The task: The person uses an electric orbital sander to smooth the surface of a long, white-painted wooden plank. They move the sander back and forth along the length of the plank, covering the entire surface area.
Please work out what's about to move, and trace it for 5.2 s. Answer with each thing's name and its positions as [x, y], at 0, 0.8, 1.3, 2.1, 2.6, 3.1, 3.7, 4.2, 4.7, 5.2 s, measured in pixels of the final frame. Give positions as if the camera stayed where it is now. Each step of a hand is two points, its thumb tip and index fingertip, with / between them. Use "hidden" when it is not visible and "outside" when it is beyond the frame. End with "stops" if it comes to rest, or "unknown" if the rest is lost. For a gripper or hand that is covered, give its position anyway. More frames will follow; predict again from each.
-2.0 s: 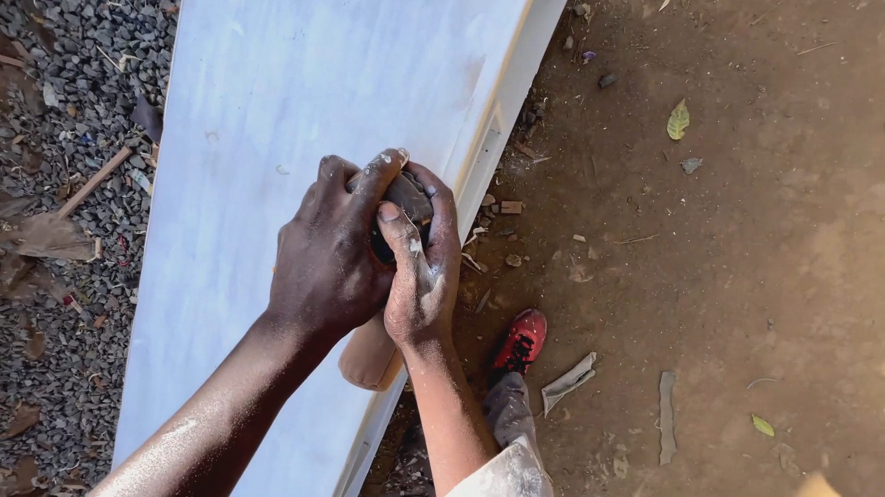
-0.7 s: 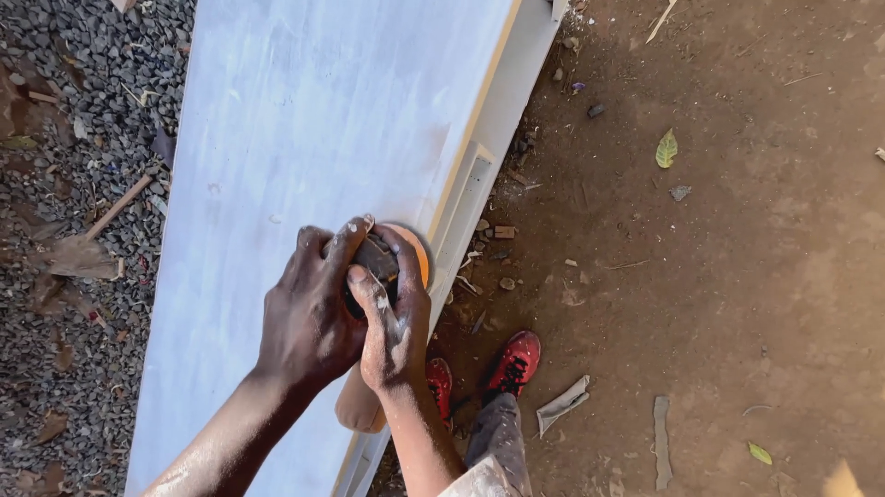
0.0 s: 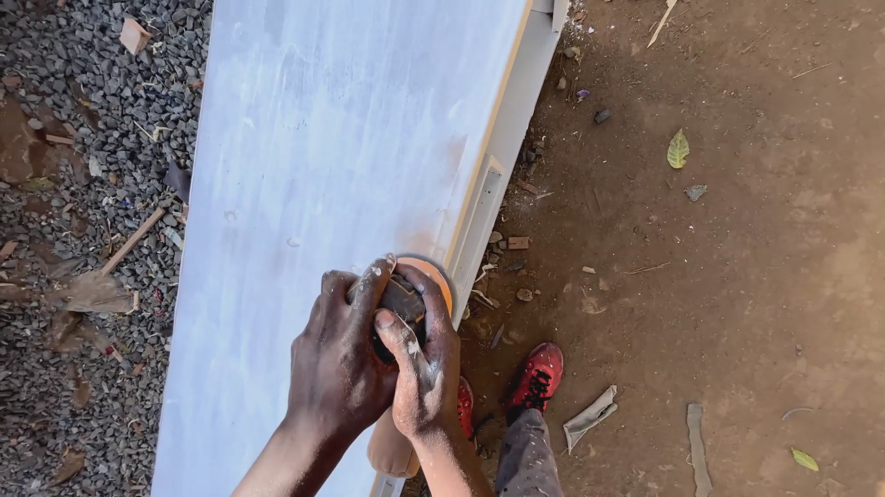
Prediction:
orange and black electric orbital sander: [404, 348] [412, 342] [403, 300] [426, 252] [357, 464] [400, 387] [383, 339] [410, 311] [400, 301] [392, 312]
left hand: [392, 327]/[388, 265] [396, 312]/[382, 251] [400, 284]/[381, 213] [442, 205]/[424, 149] [405, 469]/[374, 404] [432, 378]/[390, 299] [409, 326]/[374, 247] [450, 310]/[416, 226] [421, 276]/[385, 211] [408, 286]/[379, 212]
right hand: [385, 311]/[386, 269] [386, 295]/[385, 257] [380, 261]/[388, 220] [421, 195]/[416, 154] [366, 400]/[350, 385] [498, 255]/[433, 230] [513, 238]/[437, 193] [430, 333]/[455, 294] [381, 347]/[395, 321] [369, 351]/[370, 335]

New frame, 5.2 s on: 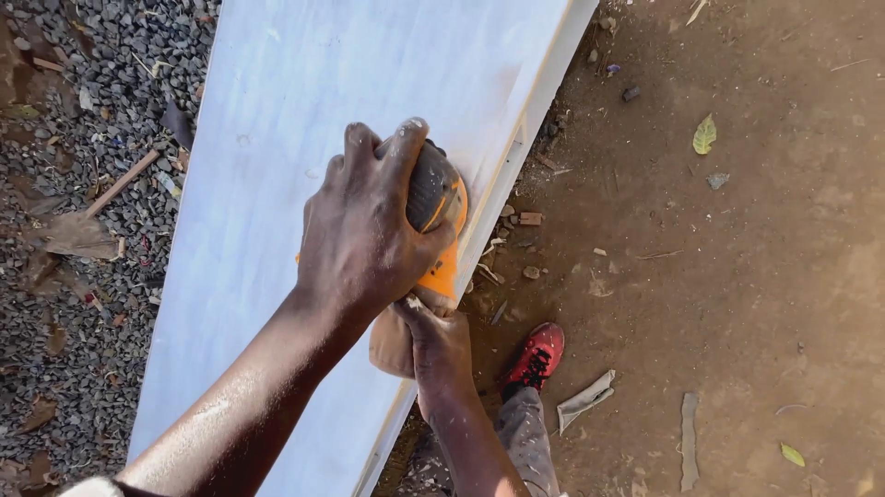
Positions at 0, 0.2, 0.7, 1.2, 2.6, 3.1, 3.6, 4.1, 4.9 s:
orange and black electric orbital sander: [422, 246] [429, 226] [424, 237] [439, 222] [448, 259] [451, 223] [524, 95] [397, 403] [349, 228]
left hand: [446, 214]/[423, 125] [454, 202]/[426, 117] [446, 223]/[428, 129] [453, 213]/[440, 116] [470, 225]/[444, 148] [470, 207]/[448, 125] [537, 43]/[509, 10] [408, 412]/[366, 344] [349, 204]/[287, 131]
right hand: [392, 289]/[390, 276] [398, 282]/[396, 266] [394, 290]/[391, 283] [403, 283]/[399, 276] [413, 307]/[416, 307] [418, 286]/[418, 280] [485, 171]/[483, 175] [461, 136]/[479, 60] [502, 16]/outside

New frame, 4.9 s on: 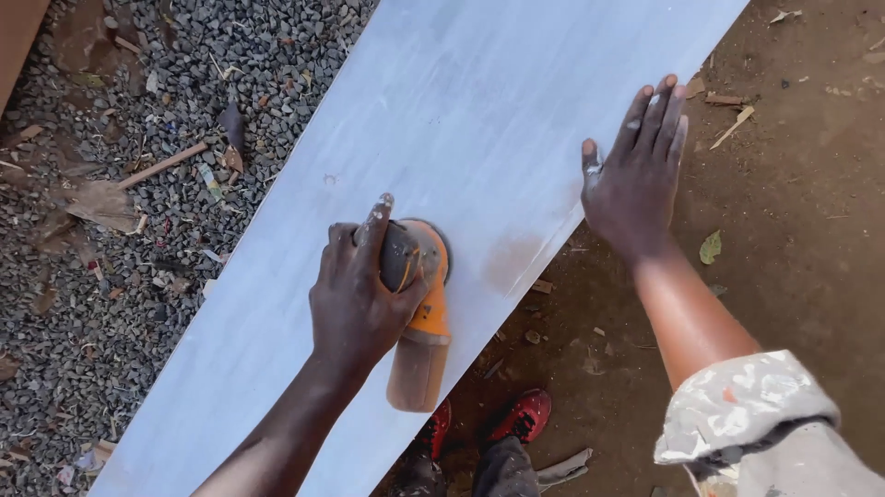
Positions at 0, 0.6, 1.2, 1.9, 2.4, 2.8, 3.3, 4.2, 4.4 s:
orange and black electric orbital sander: [415, 297] [531, 101] outside outside outside outside outside outside outside
left hand: [418, 275]/[385, 205] [551, 76]/outside outside outside outside outside outside outside outside
right hand: [580, 147]/[635, 95] [682, 3]/outside outside outside outside outside outside outside outside

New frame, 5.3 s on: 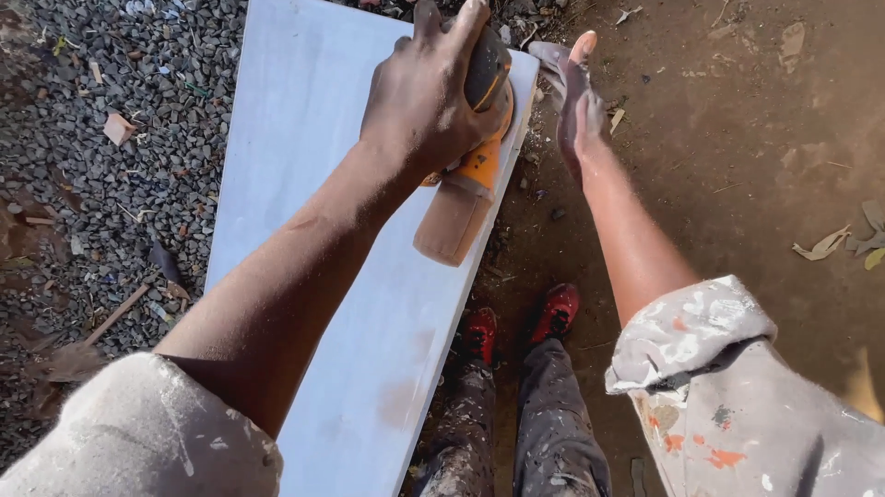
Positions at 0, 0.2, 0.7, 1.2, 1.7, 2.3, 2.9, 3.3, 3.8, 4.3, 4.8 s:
orange and black electric orbital sander: [470, 138] [437, 270] [490, 126] [462, 235] [466, 204] [458, 225] [463, 245] [466, 234] [469, 239] [449, 257] [463, 211]
left hand: [490, 113]/[485, 16] [445, 253]/[450, 180] [504, 76]/[498, 34] [467, 197]/[467, 146] [467, 174]/[465, 112] [471, 178]/[472, 125] [469, 205]/[470, 145] [467, 202]/[469, 150] [466, 214]/[470, 150] [451, 238]/[457, 181] [467, 174]/[470, 107]
right hand: [589, 53]/[544, 46] [486, 195]/[464, 132] [511, 68]/[504, 27] [477, 186]/[481, 139] [482, 151]/[484, 110] [484, 166]/[481, 125] [485, 185]/[483, 143] [485, 181]/[484, 138] [486, 184]/[483, 142] [470, 204]/[471, 159] [485, 152]/[482, 111]

